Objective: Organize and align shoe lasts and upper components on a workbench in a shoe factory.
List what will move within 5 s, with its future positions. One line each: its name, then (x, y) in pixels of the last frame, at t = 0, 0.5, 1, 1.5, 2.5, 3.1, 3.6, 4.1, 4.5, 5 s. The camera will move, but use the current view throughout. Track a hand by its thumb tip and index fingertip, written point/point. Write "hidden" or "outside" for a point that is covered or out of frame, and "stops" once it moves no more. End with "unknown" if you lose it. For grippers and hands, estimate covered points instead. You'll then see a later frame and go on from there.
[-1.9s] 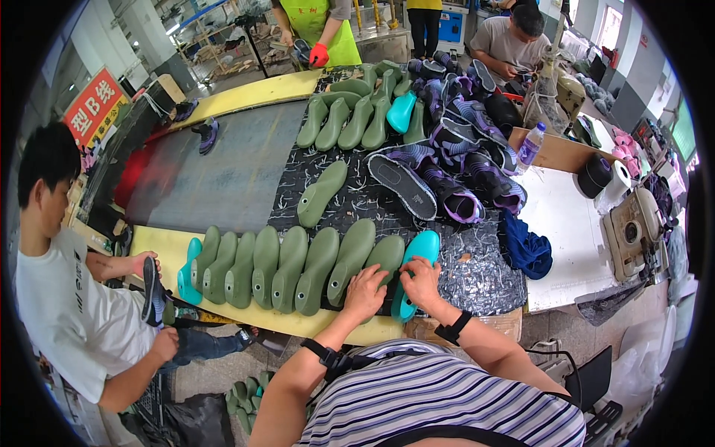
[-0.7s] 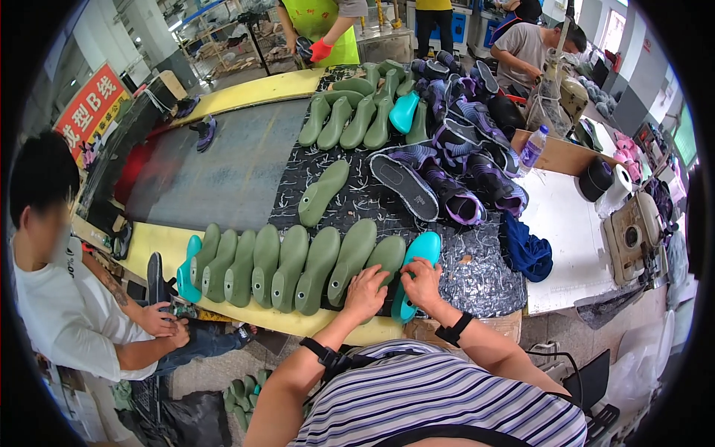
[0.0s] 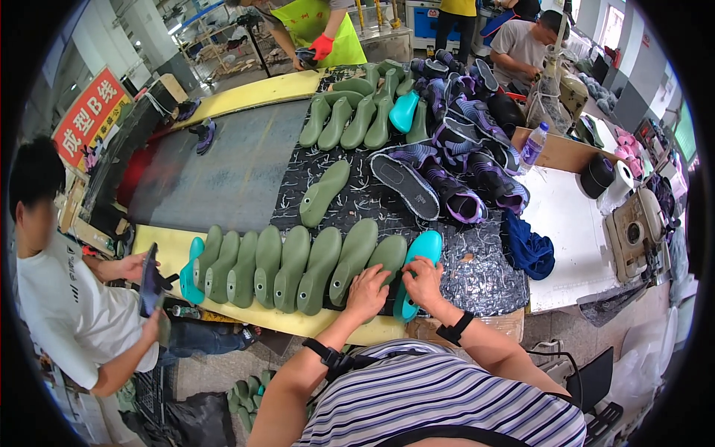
right hand: (407, 274)/(405, 272) (407, 274)/(405, 272) (406, 275)/(405, 274) (403, 273)/(402, 271) (438, 241)/(442, 234) (423, 237)/(437, 225) (432, 224)/(441, 221) (439, 192)/(448, 194) (313, 278)/(311, 272) (331, 399)/(331, 396)

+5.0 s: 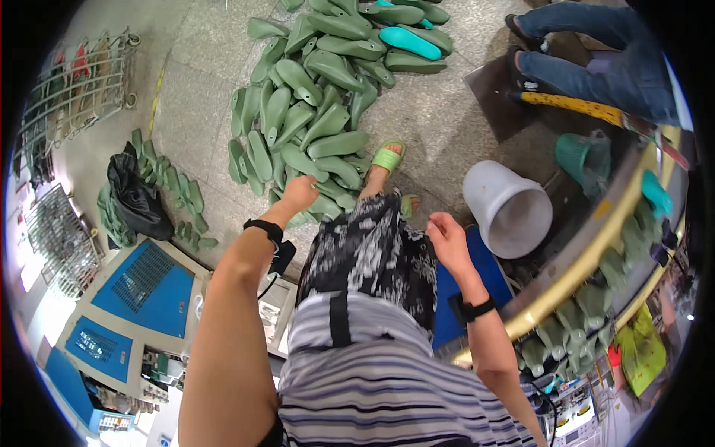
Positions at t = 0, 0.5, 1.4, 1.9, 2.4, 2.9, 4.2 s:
large green shoe last: hidden (325, 165) (330, 156) (341, 161) (338, 148) (368, 166) (462, 399)
green shoe last: (337, 144) (337, 144) (331, 127) (379, 147) (412, 169) (462, 214) (432, 405)
left hand: (316, 192)/(315, 184) (328, 155)/(330, 138) (333, 160)/(335, 141) (332, 170)/(339, 153) (339, 175)/(322, 154) (371, 176)/(359, 156) (473, 402)/(457, 396)
right hand: (432, 225)/(433, 218) (406, 160)/(405, 161) (335, 131)/(330, 119) (380, 150)/(389, 146) (411, 170)/(421, 170) (464, 221)/(458, 212) (429, 404)/(432, 390)

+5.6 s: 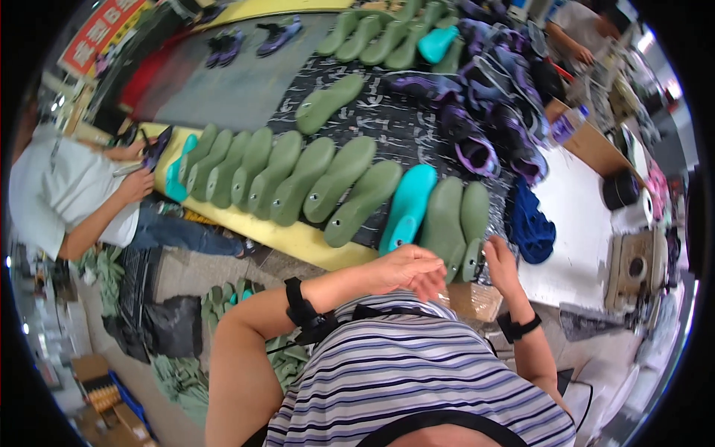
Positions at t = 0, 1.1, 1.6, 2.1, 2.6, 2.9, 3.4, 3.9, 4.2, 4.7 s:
row of green shoe lasts: (237, 169) (232, 164) (217, 159) stops
purple and black shoe upper: (468, 139) (468, 139) (468, 139) (468, 139) (425, 120) (312, 97) (286, 106) stops
purple and black shoe upper: (422, 85) (422, 85) (422, 85) (422, 85) (422, 85) (422, 85) (414, 75) (406, 63) outside (426, 9)
left hand: (436, 258)/(438, 272) (263, 188)/(244, 185) (239, 172)/(221, 171) (322, 202)/(307, 189) stops
right hand: (488, 244)/(487, 246) (474, 236)/(468, 225) (473, 238)/(468, 227) (483, 205)/(489, 190) (455, 147)/(449, 141) (328, 107)/(325, 116) (421, 90)/(425, 71) (423, 88)/(428, 93) (420, 16)/(433, 14) (494, 111)/(518, 101)

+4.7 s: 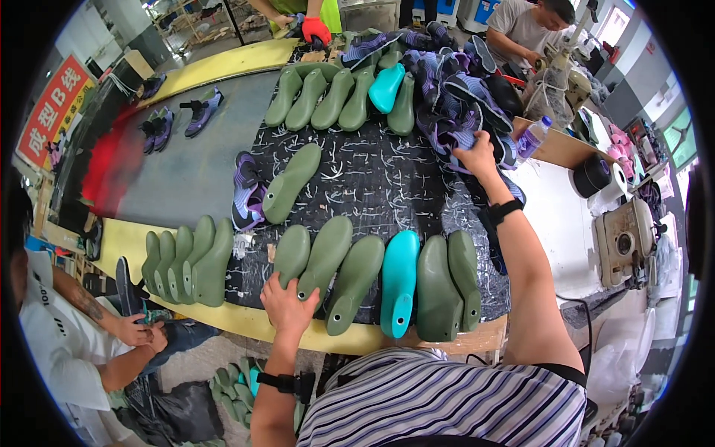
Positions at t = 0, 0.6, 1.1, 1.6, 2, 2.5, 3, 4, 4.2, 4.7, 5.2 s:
purple and black shoe upper: (450, 136) (346, 188) (253, 187) (253, 187) (253, 187) (253, 187) hidden hidden hidden hidden hidden
purple and black shoe upper: (488, 180) (488, 180) (488, 180) (479, 173) (424, 194) (259, 188) (246, 216) stops
purple and black shoe upper: hidden (437, 135) (437, 135) (437, 135) (437, 135) (437, 135) (434, 131) (241, 149) (241, 149) hidden hidden
purple and black shoe upper: hidden hidden hidden hidden hidden hidden (467, 122) (467, 122) (463, 122) (400, 144) (209, 199)
right hand: (458, 151)/(479, 133) (366, 186)/(361, 191) (298, 197)/(303, 188) (500, 199)/(506, 184) (444, 200)/(434, 198) (265, 196)/(271, 202) (398, 139)/(408, 131) (447, 136)/(451, 121) (474, 150)/(480, 141) (437, 118)/(434, 109) (295, 155)/(302, 139)

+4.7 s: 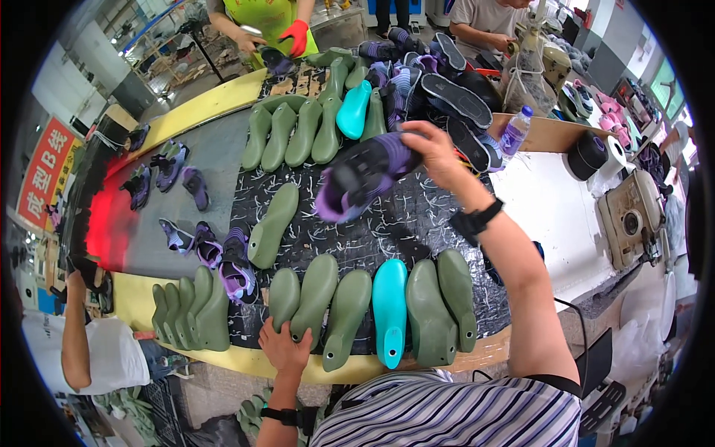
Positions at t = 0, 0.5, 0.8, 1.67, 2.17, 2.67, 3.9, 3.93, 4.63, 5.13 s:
green shoe last: (457, 298) (457, 298) (457, 298) (457, 298) (457, 298) (457, 298) (457, 298) (457, 298) (459, 304) (440, 306)
green shoe last: (314, 297) (314, 297) (314, 297) (314, 297) (314, 297) (314, 297) (314, 297) (314, 297) (314, 297) (300, 293)
purple and black shoe upper: (366, 175) (197, 255) (197, 255) hidden hidden hidden hidden hidden hidden hidden
purple and black shoe upper: (473, 145) (473, 145) (474, 141) (430, 172) (390, 49) (387, 65) hidden hidden hidden hidden
purple shoe upper with grey sole: (455, 101) (455, 101) (455, 101) (455, 101) (455, 101) (434, 127) (397, 134) stops
left hand: (308, 332)/(287, 324) (309, 333)/(289, 325) (309, 334)/(289, 324) (308, 332)/(288, 323) (310, 332)/(289, 326) (310, 335)/(291, 327) (307, 329)/(287, 322) (306, 329)/(285, 323) (301, 325)/(280, 319) (296, 321)/(277, 322)
right hand: (404, 138)/(400, 127) (271, 200)/(277, 181) (460, 139)/(471, 127) (429, 210)/(424, 184) (394, 62)/(405, 34) (443, 150)/(449, 131) (417, 321)/(417, 293) (415, 320)/(415, 293) (454, 310)/(460, 283) (430, 312)/(443, 286)

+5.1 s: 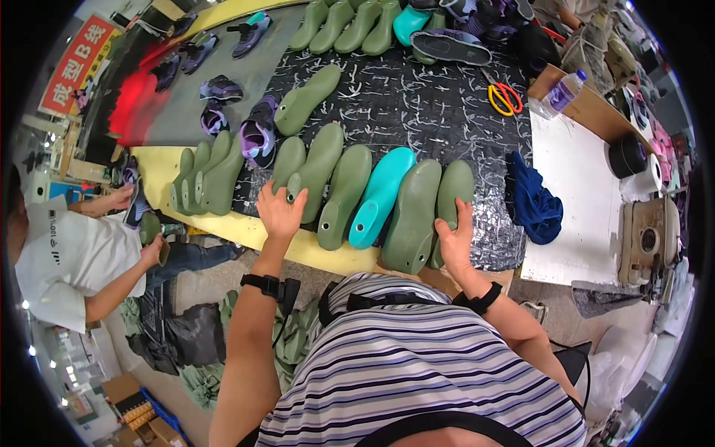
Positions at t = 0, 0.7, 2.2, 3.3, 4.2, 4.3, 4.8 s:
green shoe last: (452, 207) (438, 205) stops
turquoise shoe last: (381, 197) (381, 197) (381, 197) (381, 197) (377, 190) (376, 188) (344, 169)
green shoe last: (344, 196) (344, 196) (344, 196) (344, 196) (342, 184) (342, 182) (304, 180)
green shoe last: (316, 164) (295, 171) (296, 164) (271, 175) stops
green shoe last: (287, 168) (268, 171) (269, 171) (241, 184) stops
left hand: (304, 194)/(284, 192) (285, 183)/(270, 180) (296, 204)/(277, 192) (297, 120)/(278, 109) (370, 236)/(352, 222) (366, 230)/(347, 219) (345, 218)/(328, 190)
right hand: (439, 222)/(458, 202) (440, 220)/(456, 200) (442, 221)/(458, 201) (436, 226)/(453, 204) (435, 222)/(454, 202) (435, 221)/(453, 201) (421, 214)/(442, 195)

